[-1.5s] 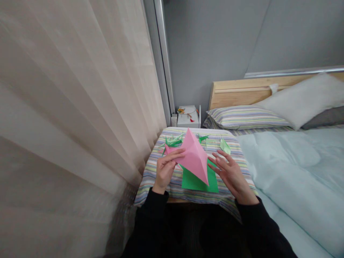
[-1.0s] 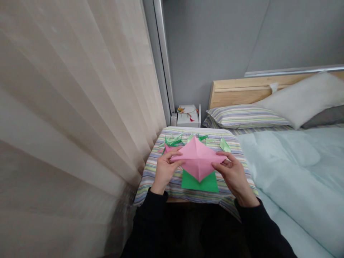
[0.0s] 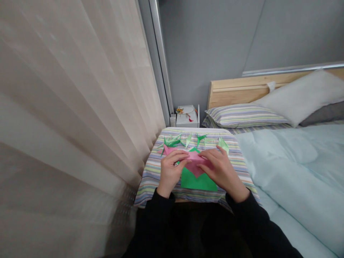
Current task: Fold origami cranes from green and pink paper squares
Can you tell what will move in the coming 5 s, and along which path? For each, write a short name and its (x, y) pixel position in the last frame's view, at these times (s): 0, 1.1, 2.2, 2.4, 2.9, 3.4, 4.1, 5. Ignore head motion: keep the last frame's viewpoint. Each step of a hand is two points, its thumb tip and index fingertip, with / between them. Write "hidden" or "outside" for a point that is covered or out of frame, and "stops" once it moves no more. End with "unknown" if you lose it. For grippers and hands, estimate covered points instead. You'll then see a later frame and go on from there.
pink origami paper: (195, 163) (199, 175) (196, 166) (197, 168) (197, 161) (200, 159) (202, 162) (203, 163)
left hand: (191, 159)/(191, 158) (194, 159)/(199, 164) (187, 156)/(191, 154) (187, 157)/(190, 153) (190, 160)/(188, 153) (190, 155)/(189, 155) (199, 157)/(199, 159) (202, 160)/(204, 160)
right hand: (199, 162)/(198, 157) (200, 162)/(201, 166) (206, 162)/(204, 150) (205, 168)/(207, 157) (212, 157)/(213, 158) (210, 156)/(209, 158) (208, 157)/(207, 160) (205, 161)/(203, 165)

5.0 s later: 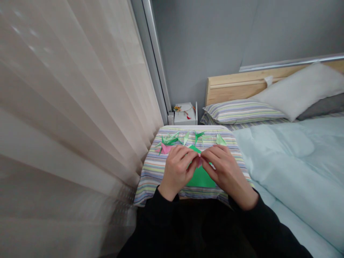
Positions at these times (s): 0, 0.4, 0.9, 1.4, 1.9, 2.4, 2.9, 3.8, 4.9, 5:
pink origami paper: (199, 161) (197, 161) (198, 168) (197, 165) (193, 154) (199, 163) (202, 167) (198, 160) (213, 177) (214, 178)
left hand: (198, 158)/(200, 157) (194, 155)/(197, 157) (198, 154)/(197, 153) (201, 155)/(200, 151) (194, 153)/(191, 150) (196, 156)/(192, 155) (192, 157)/(191, 157) (187, 154)/(186, 154) (198, 166)/(192, 163) (201, 168)/(194, 163)
right hand: (201, 158)/(200, 163) (203, 156)/(201, 160) (199, 154)/(197, 157) (200, 155)/(196, 156) (206, 155)/(209, 153) (205, 155)/(205, 158) (207, 154)/(214, 161) (209, 157)/(210, 155) (204, 171)/(199, 169) (206, 170)/(203, 167)

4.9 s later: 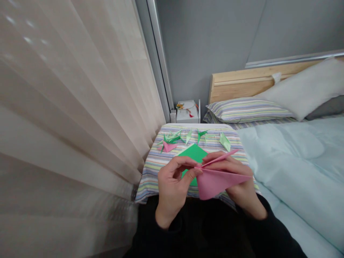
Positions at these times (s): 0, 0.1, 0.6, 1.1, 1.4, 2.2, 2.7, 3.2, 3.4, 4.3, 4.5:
pink origami paper: (218, 179) (219, 180) (212, 177) (211, 180) (209, 182) (211, 195) (210, 191) (210, 188) (209, 185) (207, 191) (206, 192)
left hand: (202, 167)/(196, 164) (205, 169)/(198, 164) (199, 164)/(193, 162) (200, 164)/(199, 162) (205, 164)/(204, 164) (205, 163)/(204, 166) (205, 161)/(206, 162) (200, 158)/(203, 160) (197, 158)/(201, 158) (204, 163)/(211, 168) (205, 164)/(211, 170)
right hand: (208, 173)/(203, 170) (211, 171)/(207, 168) (208, 170)/(206, 166) (214, 160)/(212, 163) (210, 160)/(212, 162) (202, 167)/(207, 168) (203, 161)/(206, 166) (201, 162)/(205, 163) (201, 164)/(205, 169) (205, 164)/(206, 165) (207, 163)/(209, 167)

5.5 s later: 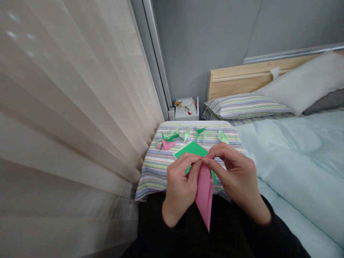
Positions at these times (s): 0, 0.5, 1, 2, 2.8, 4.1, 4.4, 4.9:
pink origami paper: (204, 192) (205, 190) (205, 190) (202, 184) (193, 175) (199, 178) (198, 181) (195, 164)
left hand: (202, 160)/(207, 165) (201, 159)/(207, 163) (202, 159)/(207, 162) (200, 161)/(203, 166) (192, 160)/(194, 164) (190, 160)/(191, 161) (193, 163)/(194, 168) (185, 155)/(184, 158)
right hand: (204, 158)/(207, 164) (204, 158)/(206, 163) (204, 158)/(206, 162) (203, 160)/(206, 164) (203, 161)/(204, 164) (199, 163)/(201, 168) (198, 164)/(199, 169) (215, 150)/(217, 155)

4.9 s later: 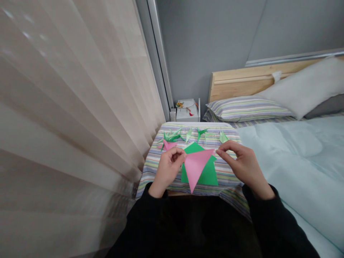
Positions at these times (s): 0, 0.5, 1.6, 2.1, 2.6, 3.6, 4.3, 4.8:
pink origami paper: (197, 165) (195, 153) (199, 159) (202, 171) (212, 180) (211, 174) (200, 171) (200, 170)
left hand: (187, 155)/(186, 158) (189, 154)/(190, 154) (175, 149)/(179, 143) (202, 154)/(200, 156) (203, 165)/(202, 161) (199, 158)/(196, 160) (197, 159)/(193, 161) (189, 155)/(186, 162)
right hand: (218, 151)/(220, 156) (201, 156)/(203, 156) (208, 152)/(209, 154) (204, 157)/(204, 160) (205, 161)/(204, 163) (204, 161)/(206, 166) (207, 161)/(210, 168) (215, 156)/(216, 158)

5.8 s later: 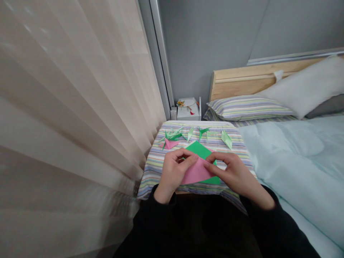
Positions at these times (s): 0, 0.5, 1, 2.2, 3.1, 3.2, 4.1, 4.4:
pink origami paper: (196, 171) (197, 158) (199, 156) (196, 155) (196, 161) (198, 160) (194, 159) (194, 156)
left hand: (198, 155)/(196, 160) (190, 149)/(189, 152) (203, 160)/(193, 142) (186, 151)/(186, 147) (192, 154)/(191, 151) (192, 154)/(189, 146) (184, 146)/(190, 145) (179, 146)/(186, 141)
right hand: (204, 163)/(206, 171) (201, 162)/(201, 161) (207, 157)/(207, 163) (212, 154)/(215, 155) (216, 155)/(212, 157) (217, 156)/(210, 159) (196, 169)/(191, 163) (196, 169)/(190, 157)

